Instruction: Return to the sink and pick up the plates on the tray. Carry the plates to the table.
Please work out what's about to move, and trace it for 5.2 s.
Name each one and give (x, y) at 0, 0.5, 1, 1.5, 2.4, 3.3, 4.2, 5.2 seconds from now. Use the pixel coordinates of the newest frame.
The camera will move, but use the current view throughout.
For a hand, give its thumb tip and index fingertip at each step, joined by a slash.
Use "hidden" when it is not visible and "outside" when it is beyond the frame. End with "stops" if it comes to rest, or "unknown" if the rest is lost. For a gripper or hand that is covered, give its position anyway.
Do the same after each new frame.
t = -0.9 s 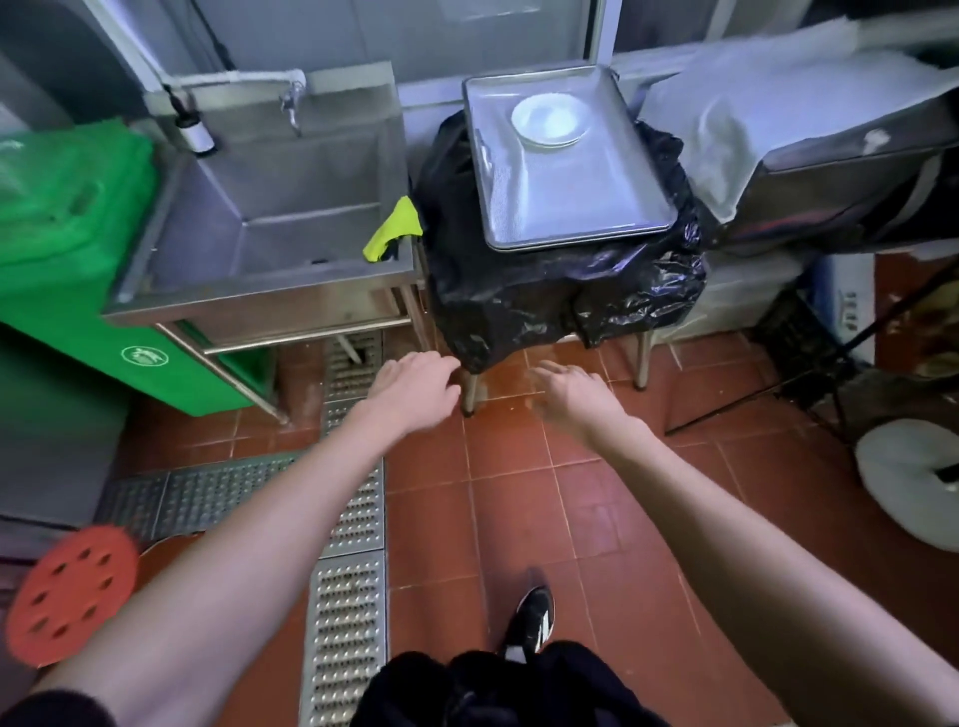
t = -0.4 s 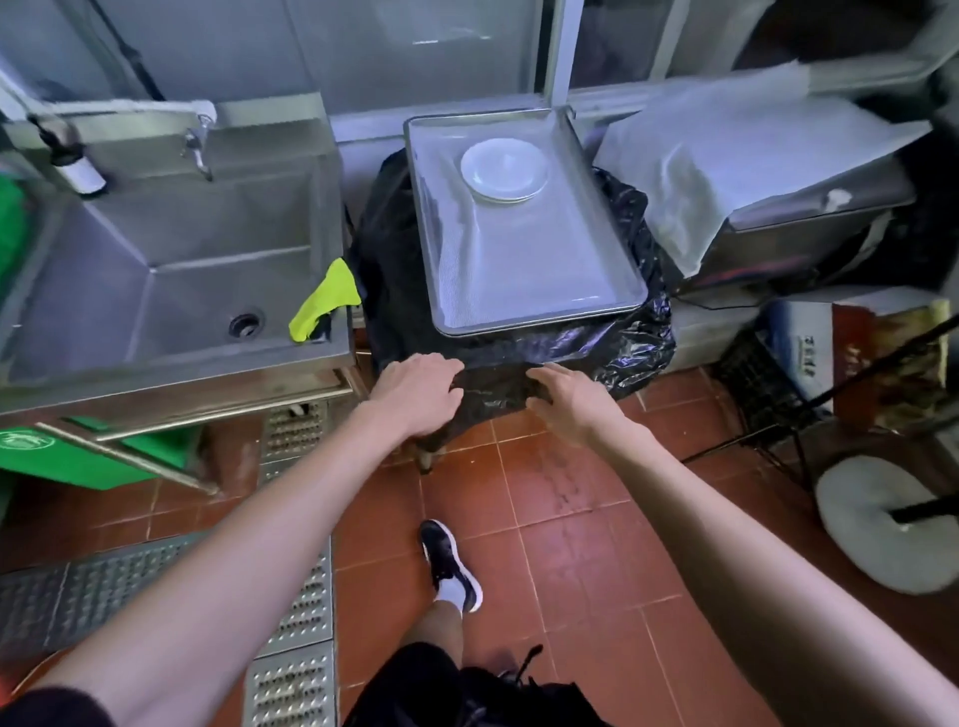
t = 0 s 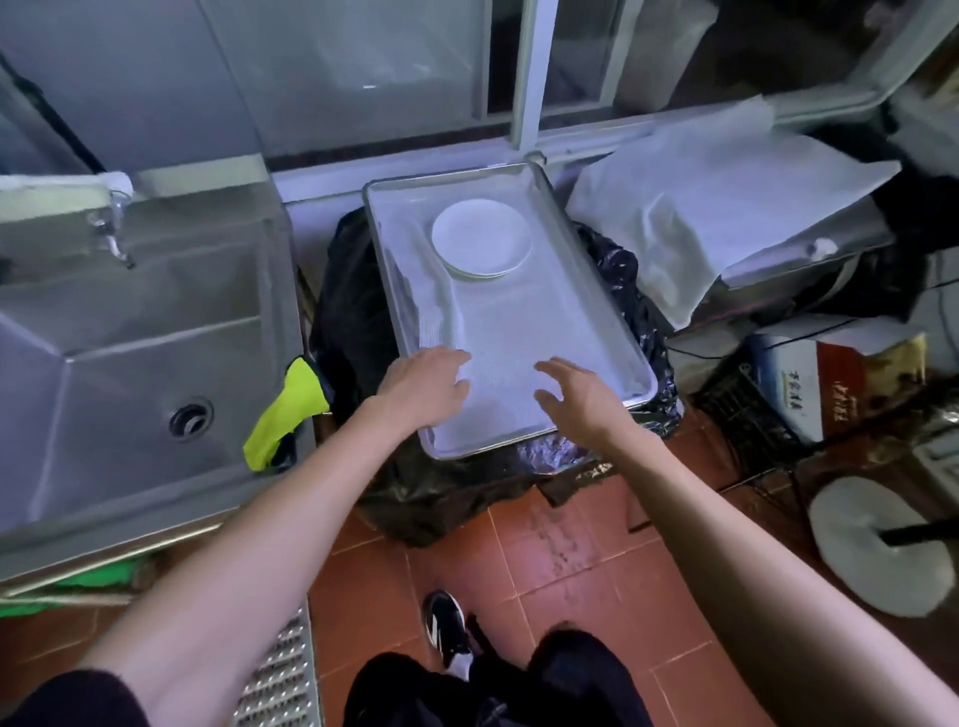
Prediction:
small stack of white plates: (481, 238) (481, 238) (481, 238) (483, 238) (507, 247) (629, 352) outside hidden
left hand: (466, 377)/(467, 353) (459, 272)/(457, 260) (459, 235)/(443, 220) (458, 230)/(435, 232) (481, 242)/(455, 214) (610, 337)/(602, 302) outside unknown
right hand: (541, 392)/(538, 366) (530, 281)/(525, 267) (526, 241)/(522, 226) (513, 239)/(514, 220) (530, 240)/(534, 224) (659, 366)/(673, 348) outside unknown

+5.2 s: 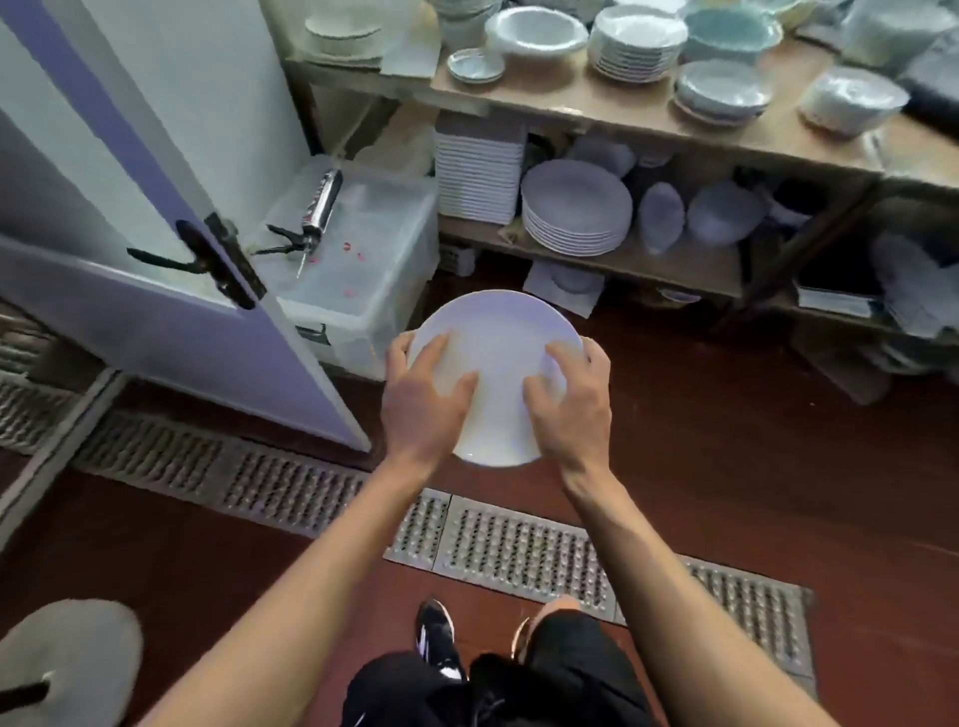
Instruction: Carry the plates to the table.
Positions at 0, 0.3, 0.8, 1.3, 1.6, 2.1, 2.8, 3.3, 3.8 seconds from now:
small stack of white plates: (496, 378) (631, 339) (779, 255) (824, 185) (878, 161) (936, 132) (894, 92) (875, 88) (868, 90)
left hand: (472, 371)/(444, 333) (612, 329)/(598, 292) (761, 244)/(757, 210) (809, 173)/(806, 148) (860, 150)/(862, 127) (923, 121)/(917, 102) (879, 76)/(876, 66) (852, 80)/(849, 72) (845, 85)/(842, 72)
right hand: (534, 382)/(544, 350) (657, 354)/(675, 333) (803, 267)/(823, 254) (852, 193)/(870, 185) (909, 170)/(924, 164) outside (915, 99)/(915, 94) (898, 92)/(898, 86) (889, 94)/(891, 87)

